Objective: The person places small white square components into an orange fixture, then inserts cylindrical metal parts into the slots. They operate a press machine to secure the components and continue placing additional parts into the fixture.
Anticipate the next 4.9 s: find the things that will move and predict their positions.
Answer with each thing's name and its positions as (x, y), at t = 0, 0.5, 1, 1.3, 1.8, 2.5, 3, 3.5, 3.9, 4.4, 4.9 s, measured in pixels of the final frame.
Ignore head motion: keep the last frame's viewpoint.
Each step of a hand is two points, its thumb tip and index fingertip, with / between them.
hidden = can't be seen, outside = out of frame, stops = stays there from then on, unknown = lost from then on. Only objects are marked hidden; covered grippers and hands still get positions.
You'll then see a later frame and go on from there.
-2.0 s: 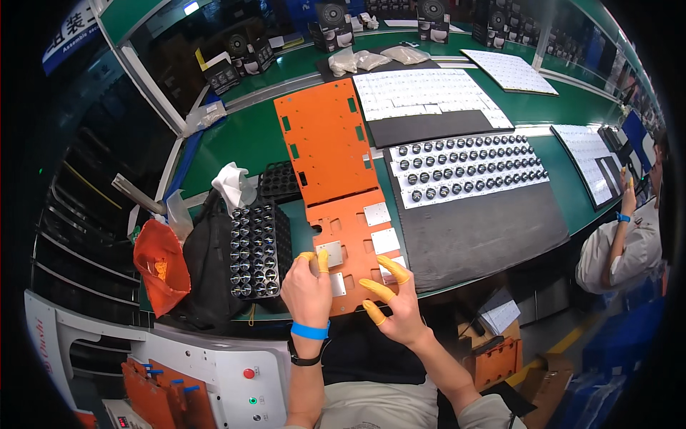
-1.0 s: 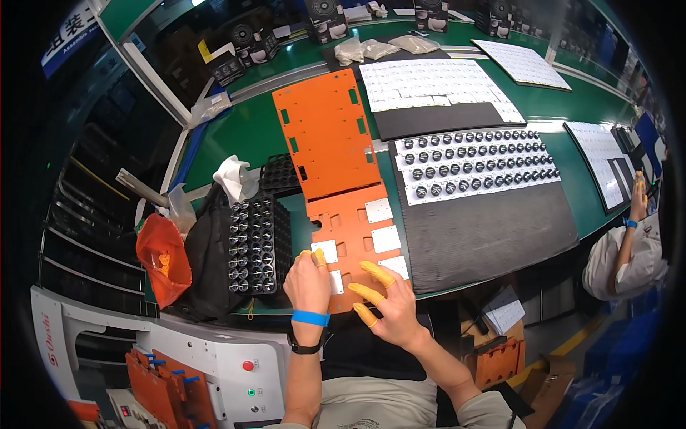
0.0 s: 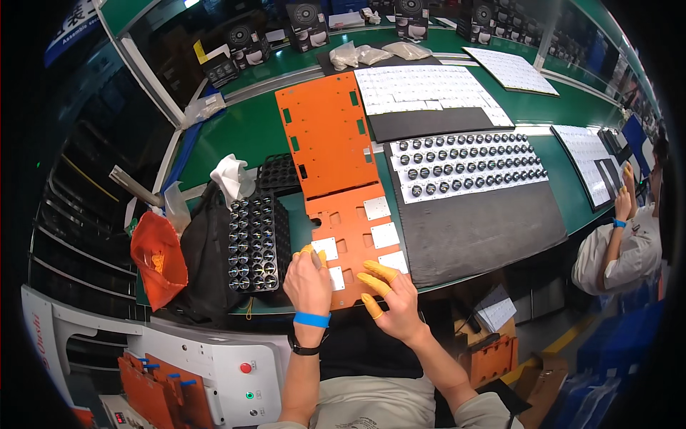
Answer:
white square plate: (316, 260) (321, 261) (326, 276) (341, 289) (341, 288) (350, 287) (313, 319) (265, 341) (268, 341) (268, 330) (299, 317)
small black cylindrical part: hidden hidden hidden hidden hidden hidden hidden hidden (263, 282) (284, 271) (309, 310)
left hand: (316, 265)/(310, 255) (321, 262)/(315, 260) (349, 278)/(312, 242) (355, 304)/(341, 251) (351, 306)/(347, 252) (371, 299)/(354, 251) (330, 337)/(318, 292) (265, 357)/(261, 314) (266, 359)/(261, 316) (256, 349)/(265, 304) (310, 338)/(285, 293)
right hand: (365, 296)/(363, 275) (366, 293)/(362, 277) (369, 288)/(367, 277) (369, 287)/(367, 276) (369, 286)/(367, 277) (370, 289)/(368, 276) (326, 265)/(322, 248) (254, 287)/(267, 272) (251, 286)/(263, 273) (283, 281)/(291, 265) (315, 321)/(306, 298)

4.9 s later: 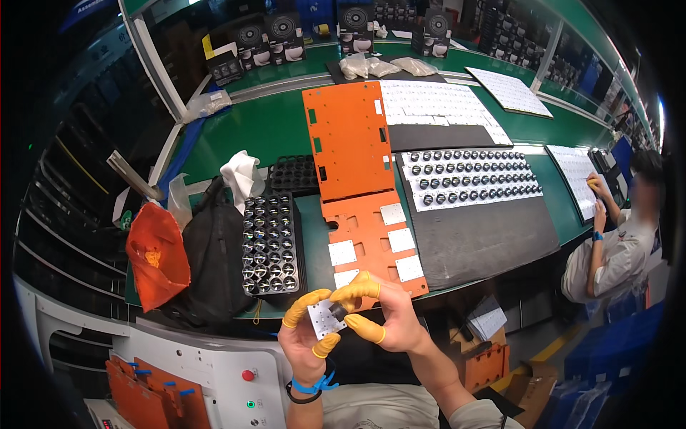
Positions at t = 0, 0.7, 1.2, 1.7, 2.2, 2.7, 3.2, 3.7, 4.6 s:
white square plate: (326, 319) (340, 326) (347, 329) (343, 313) (342, 307) (338, 306) (343, 304) (344, 303) (355, 315)
small black cylindrical part: (339, 311) (347, 325) (353, 327) (350, 312) (347, 306) (337, 302) (340, 300) (341, 299) (352, 310)
left hand: (339, 340)/(309, 294) (362, 345)/(332, 305) (368, 346)/(341, 309) (364, 330)/(337, 298) (357, 323)/(333, 291) (341, 316)/(326, 287) (343, 312)/(332, 287) (343, 311)/(332, 286) (329, 318)/(350, 296)
right hand: (344, 322)/(336, 298) (352, 338)/(348, 311) (358, 341)/(351, 314) (356, 325)/(353, 298) (353, 320)/(349, 294) (340, 337)/(337, 288) (344, 323)/(339, 287) (345, 316)/(340, 287) (351, 319)/(351, 296)

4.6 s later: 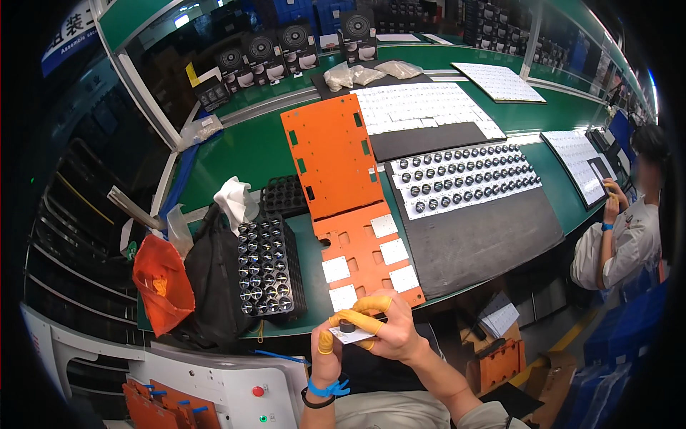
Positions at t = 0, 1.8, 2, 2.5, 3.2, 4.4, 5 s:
white square plate: (350, 330) (324, 243) stops
left hand: (324, 335)/(348, 311) (313, 244)/(307, 251) (317, 244)/(311, 254) (319, 244)/(313, 253) (320, 245)/(314, 253) (346, 269)/(324, 248) (338, 271)/(319, 249)
right hand: (348, 334)/(343, 313) (356, 318)/(353, 298) (357, 317)/(353, 299) (358, 317)/(353, 300) (358, 316)/(355, 300) (359, 319)/(355, 304) (357, 320)/(354, 309)

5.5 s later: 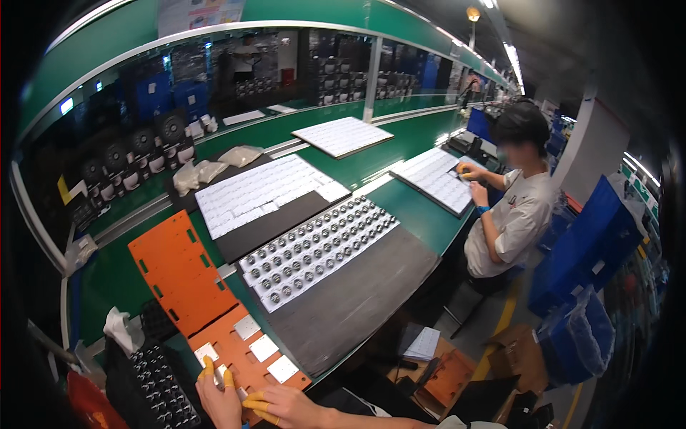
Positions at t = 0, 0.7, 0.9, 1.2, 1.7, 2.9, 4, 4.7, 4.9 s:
orange hinged fixture: (212, 320) (212, 320) (212, 320) (212, 320) (212, 320) (212, 320) (249, 357) (257, 358) (260, 361)
left hand: (226, 373)/(208, 361) (234, 377)/(214, 361) (233, 378)/(215, 362) (232, 377)/(216, 362) (232, 377)/(217, 362) (234, 380)/(207, 364) (275, 411)/(248, 408) (285, 409)/(262, 407) (292, 406)/(267, 408)
right hand: (259, 412)/(249, 400) (268, 407)/(259, 400) (268, 407)/(259, 400) (266, 406)/(258, 398) (267, 405)/(258, 398) (268, 404)/(258, 397) (288, 373)/(268, 357) (293, 350)/(287, 327) (297, 356)/(286, 336)

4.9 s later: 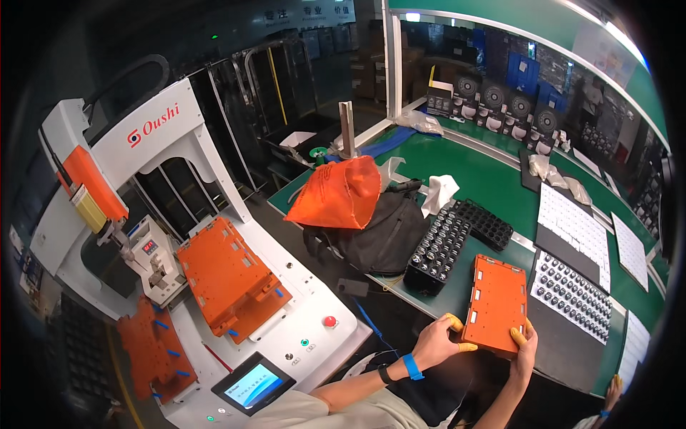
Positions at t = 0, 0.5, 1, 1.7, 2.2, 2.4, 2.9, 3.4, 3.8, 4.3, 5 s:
orange hinged fixture: (496, 305) (465, 312) (152, 373) (130, 348) (134, 345) stops
left hand: (473, 345)/(459, 328) (414, 412)/(396, 379) outside/(164, 413) (147, 368)/(128, 388) (157, 366)/(134, 389) (155, 363)/(135, 388) (161, 367)/(137, 390) (158, 369)/(138, 391) unknown
right hand: (513, 328)/(517, 314) (499, 377)/(513, 322) (176, 383)/(175, 345) (138, 349)/(142, 335) (143, 351)/(147, 336) (144, 346)/(147, 332) (203, 348)/(196, 338) (255, 401)/(245, 390) (279, 411)/(261, 401) (276, 408)/(269, 404) (283, 416)/(281, 410)

